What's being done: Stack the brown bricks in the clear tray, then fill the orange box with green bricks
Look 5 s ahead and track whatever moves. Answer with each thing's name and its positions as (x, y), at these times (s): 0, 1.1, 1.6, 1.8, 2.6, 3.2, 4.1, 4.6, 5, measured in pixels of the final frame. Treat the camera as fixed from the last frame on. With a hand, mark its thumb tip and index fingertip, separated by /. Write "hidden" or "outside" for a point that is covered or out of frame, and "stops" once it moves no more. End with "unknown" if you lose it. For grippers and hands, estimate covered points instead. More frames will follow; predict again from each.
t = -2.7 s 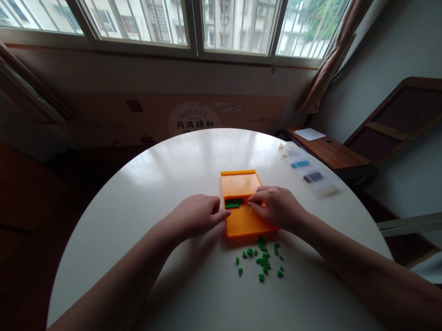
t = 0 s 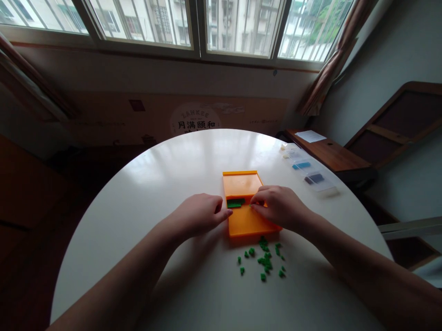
right hand: (254, 204)/(253, 207) (247, 202)/(248, 205) (252, 200)/(251, 202) (257, 198)/(254, 199) (254, 205)/(245, 205) (252, 207)/(244, 207) (270, 226)/(267, 232) (283, 257)/(287, 267) (279, 251)/(282, 263)

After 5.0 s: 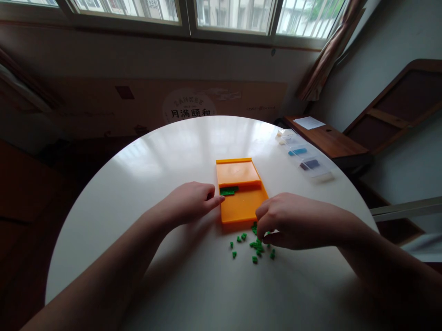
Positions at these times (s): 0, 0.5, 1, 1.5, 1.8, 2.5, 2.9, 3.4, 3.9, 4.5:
small green brick: hidden hidden hidden hidden hidden hidden hidden (258, 230) (246, 193) (241, 192)
left hand: (226, 199)/(210, 208) (224, 197)/(208, 209) (224, 198)/(207, 210) (224, 199)/(207, 210) (224, 199)/(207, 210) (224, 199)/(208, 210) (224, 199)/(207, 210) (224, 199)/(208, 210) (223, 201)/(215, 199) (222, 200)/(214, 198)
right hand: (269, 236)/(272, 247) (256, 232)/(261, 240) (267, 221)/(265, 230) (275, 228)/(271, 238) (278, 230)/(273, 242) (276, 231)/(273, 242) (272, 229)/(273, 239) (271, 234)/(273, 241) (249, 195)/(247, 198) (244, 192)/(243, 194)

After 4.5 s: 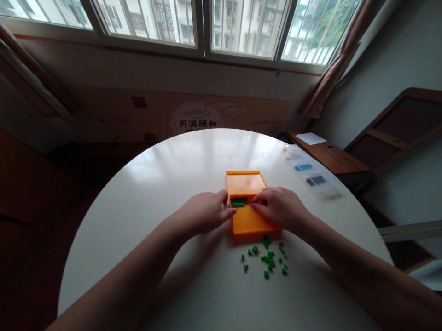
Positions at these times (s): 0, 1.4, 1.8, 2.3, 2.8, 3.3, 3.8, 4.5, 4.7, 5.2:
small green brick: hidden hidden hidden hidden hidden hidden (286, 236) (254, 204) (251, 203) (248, 201)
left hand: (235, 211)/(225, 208) (235, 211)/(227, 207) (236, 211)/(227, 207) (235, 211)/(227, 207) (235, 208)/(223, 210) (235, 208)/(221, 213) (237, 209)/(220, 218) stops
right hand: (255, 204)/(253, 205) (252, 200)/(250, 202) (252, 201)/(251, 202) (261, 198)/(258, 200) (286, 234)/(284, 246) (288, 234)/(286, 250) (294, 237)/(283, 245) (260, 205)/(252, 207) (258, 205)/(250, 207) (253, 203)/(250, 205)

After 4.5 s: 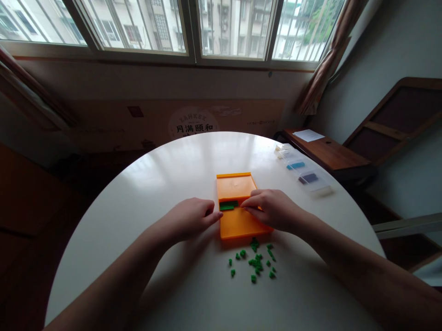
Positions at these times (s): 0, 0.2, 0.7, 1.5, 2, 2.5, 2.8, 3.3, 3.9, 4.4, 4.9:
small green brick: (242, 208) (239, 207) (237, 205) (233, 209) stops
small green brick: (243, 253) (243, 253) (243, 253) (243, 253) (243, 253) (243, 253) (243, 253) (241, 251) (243, 252) (246, 211) (238, 212)
left hand: (224, 214)/(207, 224) (224, 213)/(207, 224) (224, 214)/(207, 224) (226, 224)/(209, 232) (235, 257)/(243, 264) (229, 250)/(233, 264) (225, 246)/(233, 258) (219, 253)/(226, 263) (214, 257)/(223, 263) (209, 255)/(216, 263) (201, 252)/(205, 256)
right hand: (249, 209)/(241, 211) (247, 209)/(240, 211) (242, 206)/(240, 209) (261, 228)/(255, 233) (268, 244)/(259, 255) (263, 254)/(245, 260) (262, 242)/(254, 253) (251, 253)/(255, 259) (253, 256)/(255, 261) (249, 214)/(246, 215) (246, 210)/(241, 211)

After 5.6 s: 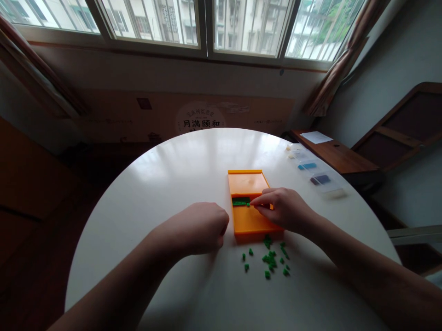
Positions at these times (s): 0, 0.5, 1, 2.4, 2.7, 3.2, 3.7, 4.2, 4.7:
left hand: (216, 239)/(217, 243) (216, 239)/(218, 243) (216, 239)/(218, 243) (230, 219)/(231, 221) (242, 219)/(243, 221) (233, 204)/(226, 211) (235, 207)/(230, 207) stops
right hand: (258, 206)/(251, 207) (256, 207)/(248, 207) (256, 207)/(249, 207) (267, 193)/(258, 190) (262, 202)/(254, 204) (259, 223)/(250, 227) (261, 204)/(254, 206) (260, 206)/(252, 207) (260, 208)/(252, 210)

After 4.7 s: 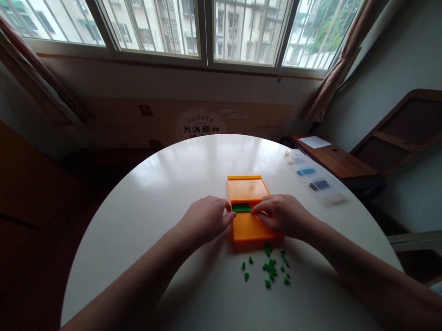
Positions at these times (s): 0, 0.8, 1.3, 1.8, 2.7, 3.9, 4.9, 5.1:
small green brick: hidden hidden hidden hidden (255, 252) (259, 210) (252, 207) (252, 206)
left hand: (234, 215)/(231, 216) (234, 215)/(231, 216) (234, 214)/(230, 212) (237, 235)/(225, 238) (235, 236)/(222, 241) (239, 223)/(223, 230) (238, 222)/(229, 228) (238, 222)/(228, 229)
right hand: (261, 214)/(252, 217) (257, 215)/(251, 217) (265, 205)/(257, 205) (285, 242)/(277, 251) (266, 250)/(269, 259) (264, 213)/(259, 215) (262, 208)/(253, 209) (263, 207)/(255, 208)

